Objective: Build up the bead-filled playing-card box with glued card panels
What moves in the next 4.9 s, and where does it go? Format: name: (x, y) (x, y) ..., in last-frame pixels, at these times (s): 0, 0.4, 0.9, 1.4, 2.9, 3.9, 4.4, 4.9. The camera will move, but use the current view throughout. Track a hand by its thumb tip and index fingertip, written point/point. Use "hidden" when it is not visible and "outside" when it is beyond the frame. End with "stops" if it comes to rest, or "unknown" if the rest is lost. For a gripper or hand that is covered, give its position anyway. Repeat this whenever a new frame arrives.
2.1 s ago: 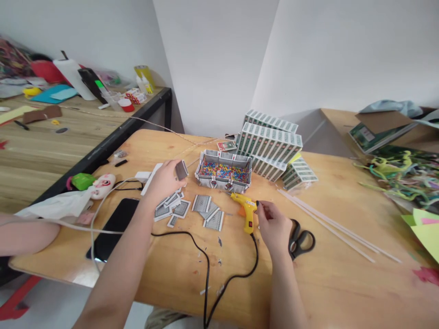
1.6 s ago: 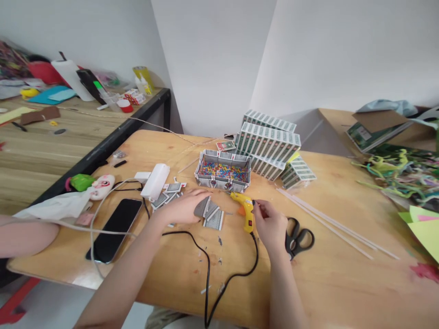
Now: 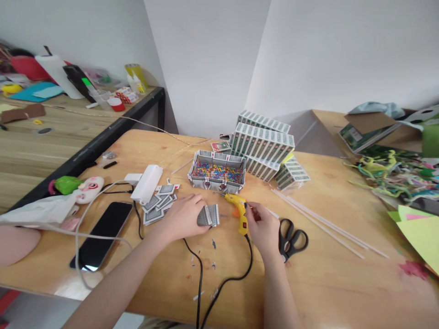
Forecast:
yellow hot glue gun: (240, 209) (240, 209) (240, 209) (241, 209) (264, 200) (275, 202) (275, 202) (272, 204)
cut gray card panel: (204, 217) (204, 219) (204, 212) (198, 209) (194, 165) (201, 169) stops
left hand: (206, 225)/(206, 211) (204, 229)/(210, 213) (206, 220)/(210, 202) (202, 218)/(207, 197) (199, 180)/(198, 158) (205, 177)/(203, 162) stops
right hand: (247, 206)/(245, 207) (251, 205)/(249, 207) (242, 212)/(248, 224) (241, 222)/(246, 227) (256, 207)/(254, 204) (265, 210)/(263, 208) stops

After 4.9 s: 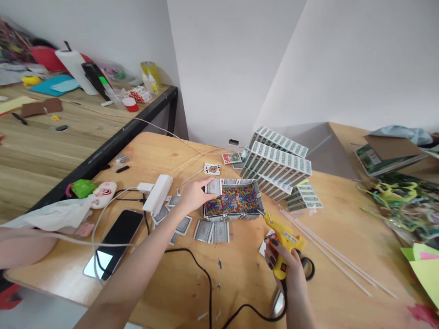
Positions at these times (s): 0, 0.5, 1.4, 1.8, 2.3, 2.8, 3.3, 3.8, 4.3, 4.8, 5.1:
yellow hot glue gun: (287, 240) (281, 244) (246, 247) (260, 254) stops
cut gray card panel: (213, 232) (213, 232) (213, 232) (216, 235) (221, 215) (217, 207) stops
right hand: (274, 242)/(272, 238) (270, 247)/(267, 244) (243, 245)/(238, 238) (225, 242)/(218, 230) (222, 228)/(219, 206) (214, 217)/(215, 197) (214, 217)/(216, 199) (213, 218)/(218, 198) (213, 218)/(219, 198) (215, 215)/(221, 197) (218, 214)/(222, 198)

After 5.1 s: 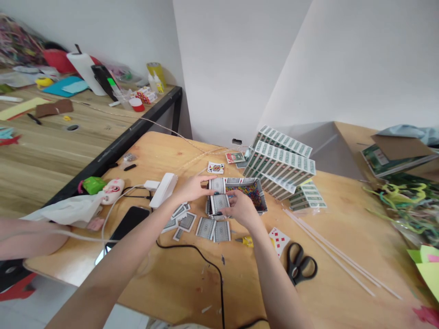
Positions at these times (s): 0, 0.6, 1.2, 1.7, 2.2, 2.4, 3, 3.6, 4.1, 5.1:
left hand: (215, 193)/(219, 177) (215, 194)/(218, 177) (213, 188)/(217, 178) (213, 184)/(215, 179) (216, 179)/(216, 180) (215, 181)/(215, 181) (215, 181)/(214, 182) (215, 181)/(214, 181) (215, 179)/(219, 178) (214, 186)/(216, 178)
right hand: (222, 211)/(225, 196) (218, 210)/(215, 198) (218, 213)/(213, 199) (216, 212)/(211, 197) (214, 204)/(213, 199) (214, 205)/(213, 200) (213, 202)/(213, 200) (214, 198)/(213, 200) stops

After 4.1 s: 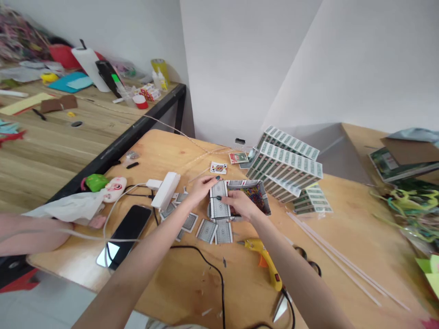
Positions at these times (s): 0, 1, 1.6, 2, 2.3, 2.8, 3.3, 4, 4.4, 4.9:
left hand: (218, 179)/(222, 179) (216, 187)/(219, 179) (216, 187)/(220, 180) (215, 187)/(219, 180) (215, 188)/(219, 180) (213, 185)/(218, 181) (208, 180)/(214, 177) (228, 217)/(227, 186) (223, 220)/(222, 181) (217, 197)/(221, 182)

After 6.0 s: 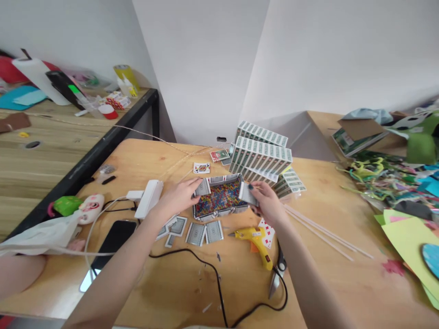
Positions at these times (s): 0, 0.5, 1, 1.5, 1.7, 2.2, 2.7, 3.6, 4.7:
cut gray card panel: (202, 187) (184, 183) (182, 215) (183, 225) stops
cut gray card panel: (248, 194) (262, 209) stops
whole red diamonds playing card: (267, 232) (267, 232) (265, 232) (265, 223) (271, 216) (221, 240) (224, 234) (214, 229) (172, 232)
left hand: (198, 196)/(203, 180) (185, 192)/(180, 175) (182, 223)/(179, 209) (181, 229)/(184, 220) (179, 225)/(180, 211) (219, 228)/(217, 215) (218, 232)/(216, 234) (207, 229)/(205, 235) (161, 223)/(165, 216)
right hand: (249, 187)/(250, 187) (273, 211)/(279, 206) (271, 224)/(268, 222) (276, 216)/(277, 218) (284, 213)/(282, 214) (241, 239)/(238, 227) (229, 229)/(236, 218) (238, 225)/(236, 222) (271, 223)/(272, 222)

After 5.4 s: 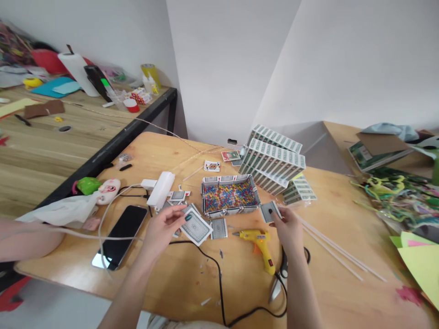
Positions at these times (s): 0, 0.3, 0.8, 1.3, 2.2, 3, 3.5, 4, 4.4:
cut gray card panel: (270, 212) (269, 218) (256, 228) (249, 221) (254, 216) (257, 217) (256, 217) (252, 218) (251, 218)
whole red diamonds playing card: (195, 226) (206, 222) (223, 231) (219, 229) (230, 238) (230, 234) (227, 232) stops
left hand: (187, 216)/(186, 208) (206, 222)/(204, 217) (228, 226)/(226, 222) (222, 230)/(221, 224) (234, 233)/(232, 230) (234, 230)/(231, 228) (231, 228)/(231, 226) (233, 223)/(229, 222) (233, 220)/(231, 222)
right hand: (271, 211)/(272, 211) (271, 218)/(276, 204) (255, 224)/(255, 221) (238, 224)/(242, 218) (254, 205)/(253, 204) (258, 208)/(259, 207) (253, 209)/(256, 209) (253, 209)/(254, 207) (248, 209)/(247, 213)

